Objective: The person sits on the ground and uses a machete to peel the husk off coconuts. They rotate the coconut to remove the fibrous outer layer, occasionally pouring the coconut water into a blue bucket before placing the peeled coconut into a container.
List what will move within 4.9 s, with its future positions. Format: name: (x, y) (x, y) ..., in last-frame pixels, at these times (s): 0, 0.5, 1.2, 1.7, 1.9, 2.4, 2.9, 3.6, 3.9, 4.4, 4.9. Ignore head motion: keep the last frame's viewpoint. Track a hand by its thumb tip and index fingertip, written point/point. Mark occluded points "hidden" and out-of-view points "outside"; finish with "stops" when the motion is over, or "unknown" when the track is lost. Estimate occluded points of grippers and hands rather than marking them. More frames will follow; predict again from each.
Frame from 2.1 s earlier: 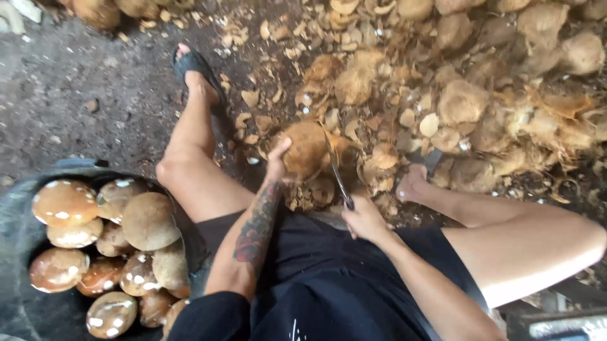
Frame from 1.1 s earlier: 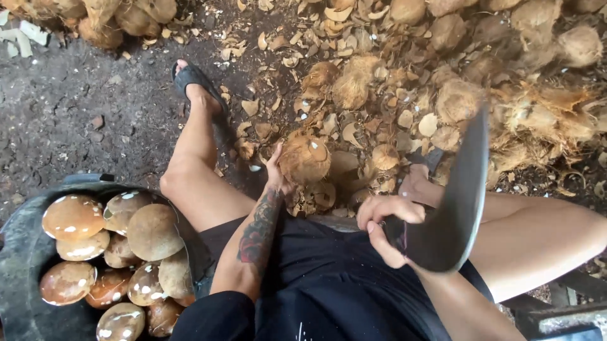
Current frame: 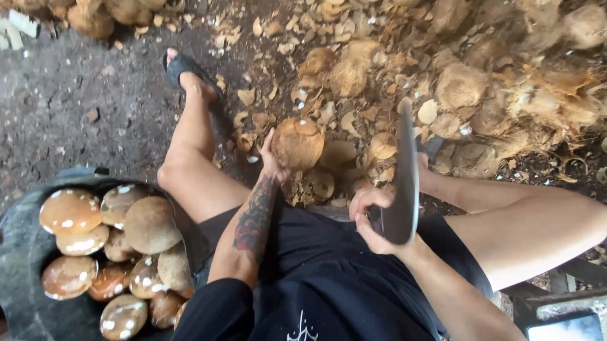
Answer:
curved machete: (405, 185) (386, 149) (403, 181) (407, 167) (342, 181) (332, 167) (326, 166) (335, 170) (328, 170) (383, 185) (345, 162)
right hand: (355, 213)/(360, 219) (359, 199)/(358, 207) (351, 198)/(356, 206) (353, 202)/(360, 206) (342, 205)/(345, 211) (340, 202)/(344, 207) (332, 213)/(332, 211) (348, 207)/(349, 202) (342, 220)/(344, 221) (342, 237)/(347, 245) (348, 214)/(353, 214)

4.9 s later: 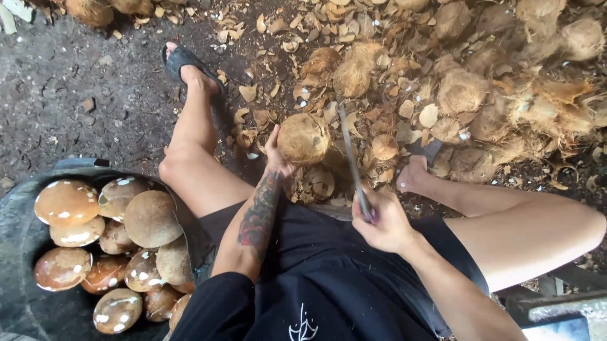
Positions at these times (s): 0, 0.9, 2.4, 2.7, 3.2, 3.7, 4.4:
curved machete: (352, 161) (336, 166) (353, 162) (440, 249) (448, 207) (404, 159) (417, 214)
right hand: (353, 214)/(358, 214) (345, 204)/(347, 208) (358, 202)/(365, 206) (347, 204)/(346, 203) (358, 200)/(364, 207) (364, 196)/(369, 205) (338, 211)/(337, 204)

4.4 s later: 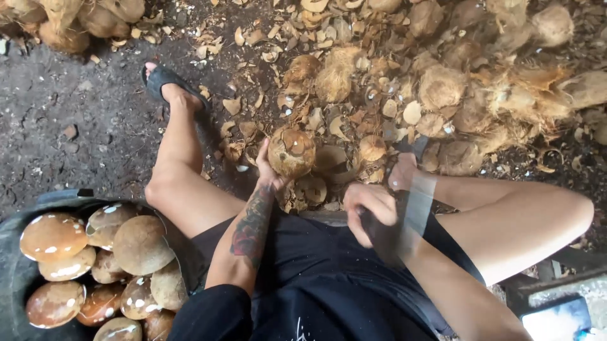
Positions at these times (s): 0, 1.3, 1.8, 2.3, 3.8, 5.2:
brown coconut: (291, 152) (288, 149) (293, 152) (289, 153) (302, 152) (108, 129)
curved machete: (410, 213) (341, 186) (327, 170) (335, 179) (331, 187) (287, 175)
left hand: (268, 136)/(290, 134) (262, 130)/(285, 126) (273, 140)/(291, 138) (264, 143)/(283, 141) (284, 135)/(299, 135) (43, 177)/(80, 105)
right hand: (331, 218)/(330, 211) (342, 209)/(343, 209) (339, 206)/(342, 210) (338, 213)/(340, 215) (360, 213)/(354, 199) (311, 246)/(316, 240)

